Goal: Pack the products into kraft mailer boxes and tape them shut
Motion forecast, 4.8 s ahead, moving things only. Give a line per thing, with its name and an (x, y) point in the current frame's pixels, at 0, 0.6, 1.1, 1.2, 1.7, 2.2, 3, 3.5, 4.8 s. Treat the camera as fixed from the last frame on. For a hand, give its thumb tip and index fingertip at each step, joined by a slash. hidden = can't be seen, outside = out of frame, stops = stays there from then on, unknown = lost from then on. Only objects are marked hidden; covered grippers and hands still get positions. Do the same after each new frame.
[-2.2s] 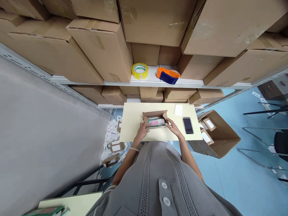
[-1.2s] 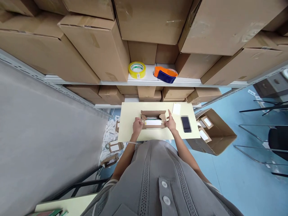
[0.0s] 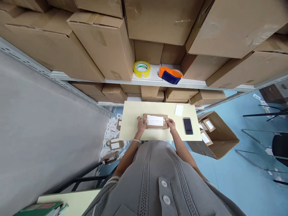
orange and blue tape dispenser: (171, 75) (171, 75) (171, 75) (171, 75) (171, 75) (171, 75) (169, 74) (164, 115) (173, 120)
left hand: (146, 120)/(142, 117) (144, 119)/(144, 117) (142, 117)/(144, 117) (142, 117)/(144, 118) (145, 115)/(144, 114) (141, 119)/(140, 117) (151, 128)/(153, 121) (150, 107)/(155, 106) (137, 117)/(136, 120)
right hand: (166, 118)/(166, 120) (167, 119)/(166, 120) (169, 118)/(165, 120) (170, 118)/(165, 120) (167, 116)/(164, 117) (176, 109)/(175, 108) (173, 76)/(172, 77) (172, 113)/(173, 121) (174, 114)/(184, 121)

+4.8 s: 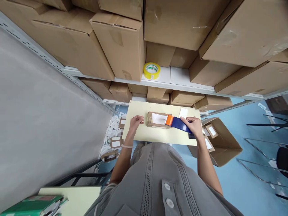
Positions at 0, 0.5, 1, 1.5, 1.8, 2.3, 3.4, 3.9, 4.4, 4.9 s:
orange and blue tape dispenser: (179, 124) (174, 119) (171, 121) (171, 122) (169, 122) (174, 121) (180, 124) (178, 135) (191, 105) (172, 76)
left hand: (143, 117)/(142, 120) (147, 117)/(147, 119) (147, 118)/(147, 119) (149, 118)/(146, 113) (156, 119)/(154, 112) stops
right hand: (182, 118)/(191, 126) (175, 113)/(180, 120) (170, 116)/(175, 121) (171, 118)/(175, 122) (171, 117)/(175, 122) (177, 114)/(179, 120) (180, 118)/(181, 120) (182, 130)/(181, 133) (201, 103)/(194, 109) (175, 76)/(177, 76)

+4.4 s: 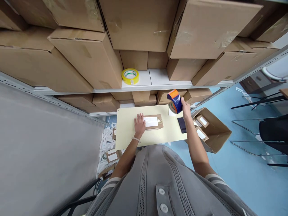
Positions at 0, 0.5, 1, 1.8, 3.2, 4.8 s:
orange and blue tape dispenser: (175, 101) (152, 78) stops
left hand: (144, 121)/(143, 114) (144, 121)/(142, 114) (144, 120)/(143, 114) (138, 118)/(136, 116) (143, 115)/(143, 114) (142, 126)/(140, 124)
right hand: (182, 98)/(178, 105) (153, 77)/(155, 77) (163, 92)/(162, 91) unknown

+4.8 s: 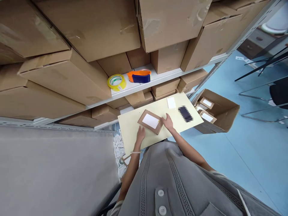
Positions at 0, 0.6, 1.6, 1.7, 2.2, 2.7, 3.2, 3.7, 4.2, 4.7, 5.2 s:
small kraft mailer box: (151, 122) (153, 120) (151, 120) (151, 120) (145, 122) (145, 125) (147, 124) (150, 123) stops
left hand: (145, 127)/(143, 125) (142, 125)/(141, 124) (139, 125)/(137, 122) (139, 126)/(138, 123) unknown
right hand: (162, 117)/(166, 114) (158, 121)/(160, 122) (154, 128)/(154, 126) unknown

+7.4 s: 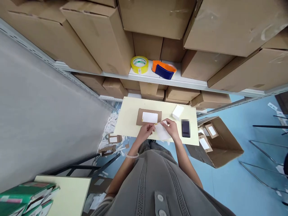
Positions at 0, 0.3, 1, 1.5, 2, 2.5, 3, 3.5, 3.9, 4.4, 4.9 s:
white shipping label: (162, 131) (157, 131) (139, 112) (138, 117) (133, 117) (121, 115) (106, 122) (114, 112) (128, 111) (130, 112) (138, 116)
label backing paper: hidden hidden hidden hidden hidden hidden hidden (94, 123) (76, 136) hidden hidden
left hand: (155, 127)/(155, 129) (148, 122)/(147, 123) (133, 112)/(136, 113) (136, 114)/(138, 115) (131, 115)/(134, 116) (109, 122)/(111, 123) (110, 123)/(113, 122) (87, 127)/(93, 129) (79, 132)/(72, 133) (132, 125)/(127, 115) (134, 121)/(135, 120)
right hand: (161, 122)/(161, 124) (155, 120)/(156, 122) (141, 115)/(142, 106) (137, 116)/(136, 112) (132, 116)/(131, 114) (129, 110)/(129, 110) (106, 120)/(110, 120) (124, 109)/(127, 109) (134, 109)/(137, 109) (135, 110)/(137, 111) (150, 113)/(152, 110)

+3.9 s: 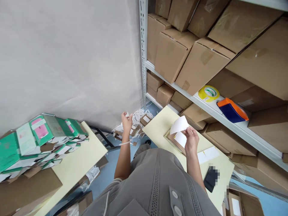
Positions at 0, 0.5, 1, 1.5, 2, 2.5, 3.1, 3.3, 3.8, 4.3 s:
white shipping label: (179, 125) (182, 128) (186, 135) (186, 140) (182, 139) stops
left hand: (131, 114)/(126, 112) (175, 139)/(176, 128) (178, 136)/(177, 135) (179, 137)/(178, 136) (178, 136)/(175, 138) (177, 135)/(176, 136) (175, 132)/(176, 127) (178, 138)/(182, 134) (177, 136)/(180, 132) (175, 133)/(175, 124)
right hand: (188, 128)/(188, 128) (191, 131)/(190, 131) (206, 143)/(204, 140) (194, 147)/(192, 150) (188, 147)/(187, 148) (189, 146)/(187, 148) (188, 145)/(193, 143) (185, 144)/(189, 140) (188, 145)/(192, 142) (189, 145)/(196, 149)

